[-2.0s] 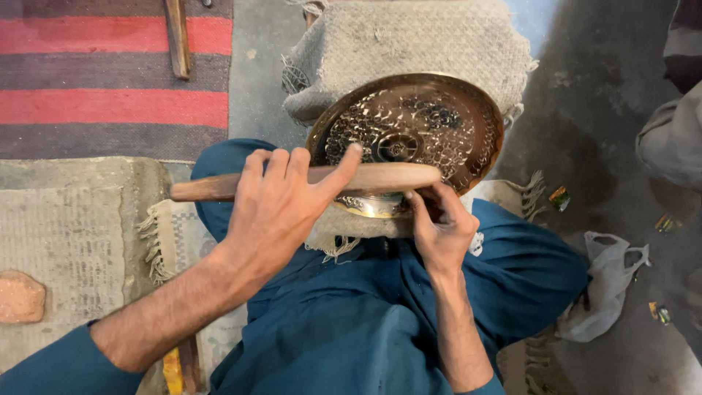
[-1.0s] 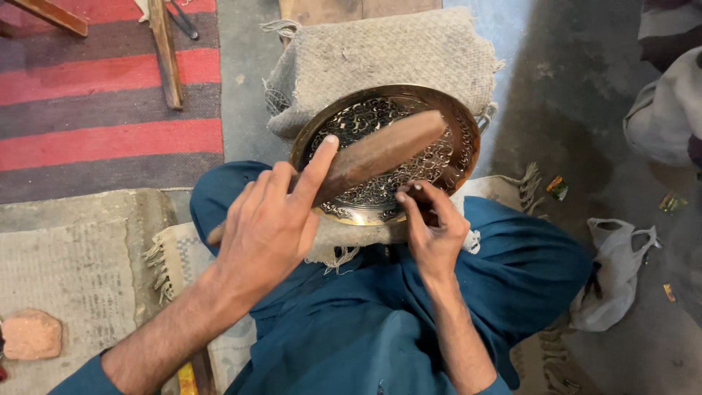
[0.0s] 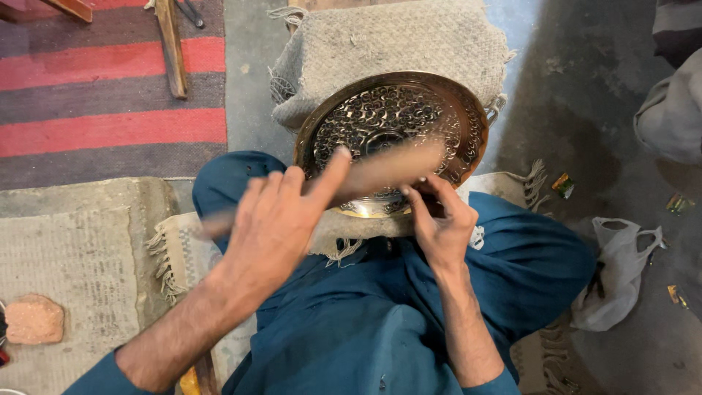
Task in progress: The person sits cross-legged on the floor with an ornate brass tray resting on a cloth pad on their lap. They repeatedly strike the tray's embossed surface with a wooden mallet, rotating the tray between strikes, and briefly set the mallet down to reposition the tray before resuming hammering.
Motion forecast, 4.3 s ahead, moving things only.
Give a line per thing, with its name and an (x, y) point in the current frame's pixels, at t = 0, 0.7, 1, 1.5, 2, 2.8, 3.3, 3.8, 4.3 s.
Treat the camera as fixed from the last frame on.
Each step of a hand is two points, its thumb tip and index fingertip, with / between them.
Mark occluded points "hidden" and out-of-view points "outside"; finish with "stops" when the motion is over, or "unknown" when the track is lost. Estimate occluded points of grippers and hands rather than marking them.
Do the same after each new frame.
wooden mallet stick: (324, 189) (333, 177) (309, 190) (338, 175) (309, 189) (326, 190) (315, 198) (342, 181) (344, 184)
left hand: (308, 208)/(344, 151) (307, 199)/(341, 146) (300, 197)/(345, 145) (314, 206)/(343, 138) (303, 207)/(335, 148) (316, 207)/(349, 152) (310, 204)/(349, 154) (306, 203)/(351, 150) (326, 207)/(359, 148)

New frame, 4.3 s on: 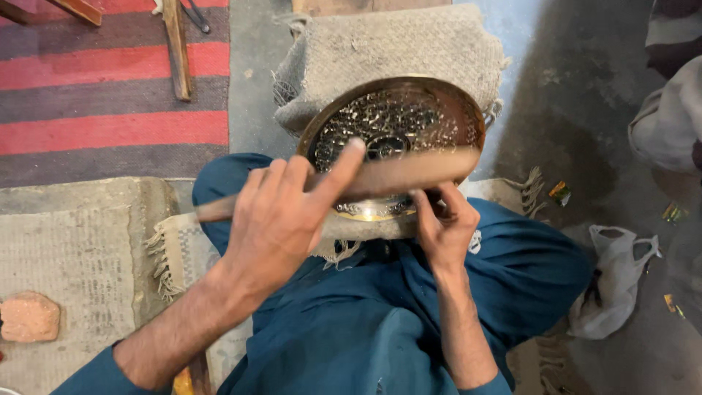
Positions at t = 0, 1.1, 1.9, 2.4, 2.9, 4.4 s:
wooden mallet stick: (340, 183) (339, 191) (341, 191) (311, 202) (313, 204) (320, 203)
left hand: (322, 205)/(355, 148) (307, 212)/(346, 156) (305, 214)/(348, 161) (304, 215)/(342, 156) (313, 216)/(346, 156) (313, 209)/(346, 157)

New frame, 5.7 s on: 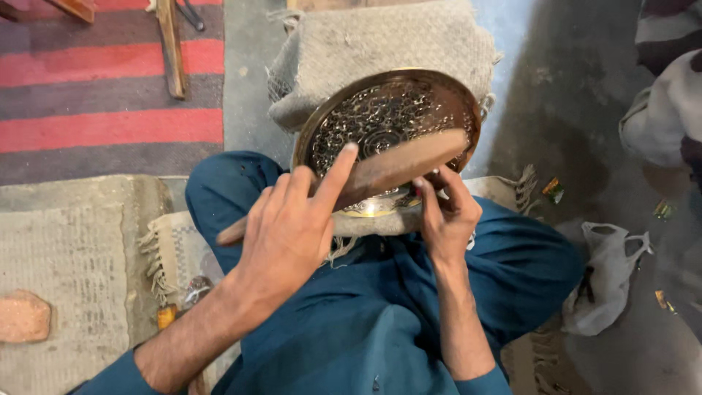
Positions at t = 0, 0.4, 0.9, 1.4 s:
wooden mallet stick: (343, 185) (357, 171) (296, 284) (280, 300)
small metal chisel: (429, 178) (423, 177) (526, 184) (493, 138)
left hand: (323, 214)/(353, 148) (333, 203)/(356, 133) (289, 302)/(312, 258) (313, 177)/(304, 169)
right hand: (422, 181)/(433, 163) (418, 183)/(425, 178) (523, 184)/(528, 177) (476, 130)/(479, 137)

